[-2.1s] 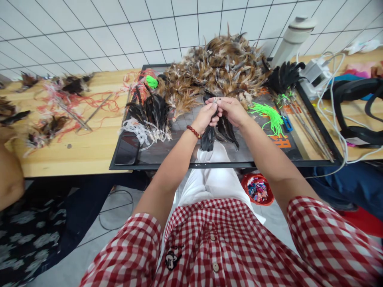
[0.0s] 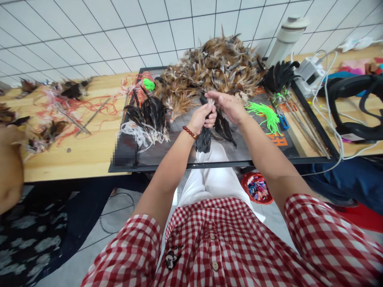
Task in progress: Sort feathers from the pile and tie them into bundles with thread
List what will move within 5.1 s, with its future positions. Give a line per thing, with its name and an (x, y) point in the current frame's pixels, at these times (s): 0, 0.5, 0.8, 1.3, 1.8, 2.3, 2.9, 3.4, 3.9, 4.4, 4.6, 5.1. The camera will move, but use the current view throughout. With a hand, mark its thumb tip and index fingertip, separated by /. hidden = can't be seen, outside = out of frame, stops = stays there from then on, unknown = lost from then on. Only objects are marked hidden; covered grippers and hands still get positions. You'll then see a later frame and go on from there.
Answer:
long black feather: (221, 127) (221, 127) (221, 127) (219, 124) (215, 119) (214, 122) (214, 131) hidden hidden hidden hidden hidden
long black feather: (229, 134) (229, 134) (229, 134) (229, 134) (229, 134) (229, 134) (229, 134) (229, 134) (224, 128) (214, 128) (205, 130) hidden
left hand: (216, 100)/(213, 111) (219, 100)/(217, 110) (202, 95)/(202, 106) (198, 96)/(199, 105) (211, 96)/(210, 101) (209, 96)/(208, 101) (217, 100)/(214, 109) (208, 96)/(209, 107) (197, 95)/(200, 105) (210, 94)/(205, 104) (209, 94)/(206, 104) (209, 98)/(206, 106)
right hand: (217, 96)/(206, 95) (212, 100)/(212, 105) (213, 102)/(216, 104) (220, 107)/(220, 108) (207, 104)/(211, 106) (205, 104)/(211, 104) (219, 91)/(210, 91) (214, 96)/(207, 96) (218, 115)/(217, 115) (208, 115)/(212, 116) (206, 112)/(210, 114) (204, 109)/(208, 115)

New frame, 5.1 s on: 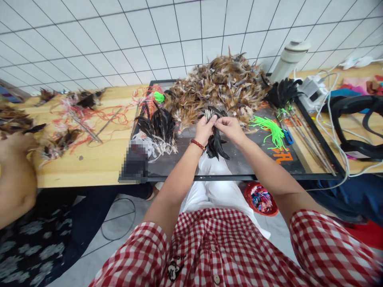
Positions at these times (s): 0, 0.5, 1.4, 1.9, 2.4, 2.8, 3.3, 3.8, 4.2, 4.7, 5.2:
short green string: hidden hidden hidden hidden (222, 115) (221, 119) (227, 120) (227, 115) (224, 121) (228, 127) (228, 125)
left hand: (217, 113)/(213, 119) (218, 114)/(219, 125) (210, 112)/(211, 122) (214, 114)/(215, 124) (215, 113)/(216, 121) (214, 113)/(216, 121) (222, 117)/(222, 125) (217, 111)/(217, 118) (224, 116)/(221, 126) (231, 120)/(228, 130) (224, 120)/(221, 128)
right hand: (212, 123)/(216, 128) (223, 113)/(217, 109) (272, 109)/(268, 110) (274, 114)/(274, 115) (223, 115)/(225, 116) (221, 122)/(220, 118) (224, 120)/(223, 124) (233, 117)/(232, 119) (225, 120)/(226, 120) (226, 118)/(224, 122) (232, 121)/(233, 123)

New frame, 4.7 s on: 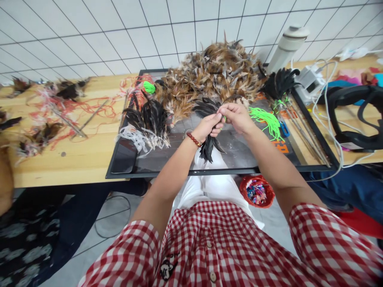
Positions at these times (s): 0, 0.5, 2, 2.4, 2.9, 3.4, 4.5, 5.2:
black feather bundle: (209, 142) (207, 140) (207, 136) (207, 130) (212, 110) (206, 108) (204, 107) (205, 105)
short green string: (223, 119) (223, 117) (214, 111) (213, 108) (225, 111) (215, 120) (208, 126) (209, 120)
left hand: (226, 111)/(223, 122) (219, 112)/(216, 121) (214, 104)/(216, 115) (215, 104)/(215, 116) (224, 111)/(224, 111) (215, 122)/(217, 123) (208, 122)/(210, 124) (207, 122)/(212, 120)
right hand: (220, 109)/(218, 114) (227, 112)/(228, 116) (221, 109)/(218, 108) (214, 115)/(219, 116) (228, 103)/(230, 106) (217, 119)/(217, 121) (209, 123)/(214, 127) (211, 119)/(211, 122)

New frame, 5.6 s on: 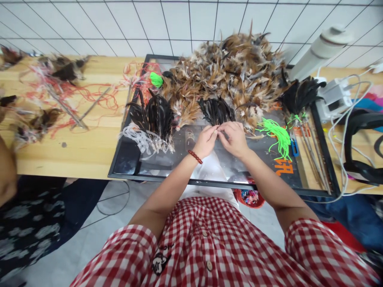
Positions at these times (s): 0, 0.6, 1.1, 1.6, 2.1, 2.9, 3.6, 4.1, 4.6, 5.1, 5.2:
left hand: (220, 130)/(223, 130) (219, 134)/(218, 131) (213, 131)/(216, 129) (210, 131)/(215, 131) (210, 129)/(211, 131) (218, 126)/(215, 131) (213, 136)/(214, 133) (216, 132)/(215, 136) (215, 133)/(218, 136) stops
right hand: (218, 133)/(217, 132) (223, 135)/(217, 129) (218, 132)/(213, 130) (225, 132)/(223, 133) (223, 134)/(223, 135) (225, 132)/(221, 126) (222, 131)/(219, 126) (221, 132)/(220, 133) (223, 131)/(223, 133) (218, 132)/(222, 137) (220, 130)/(221, 134)

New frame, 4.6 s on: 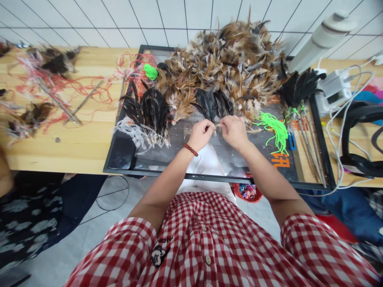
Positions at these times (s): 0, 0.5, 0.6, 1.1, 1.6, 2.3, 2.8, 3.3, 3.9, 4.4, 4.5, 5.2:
left hand: (212, 127)/(214, 131) (214, 128)/(214, 128) (214, 127)/(214, 128) (211, 131)/(213, 132) (211, 128)/(211, 128) (217, 129)/(210, 125) (214, 131)/(213, 127) (214, 125)/(212, 126) (211, 126)/(210, 127) (215, 124)/(209, 123) (216, 124)/(210, 123) (215, 125)/(211, 125)
right hand: (220, 125)/(219, 127) (214, 126)/(218, 131) (216, 124)/(217, 128) (217, 125)/(213, 124) (217, 129)/(215, 130) (216, 127)/(217, 129) (217, 123)/(218, 126) (218, 124)/(214, 122) (220, 124)/(220, 126) stops

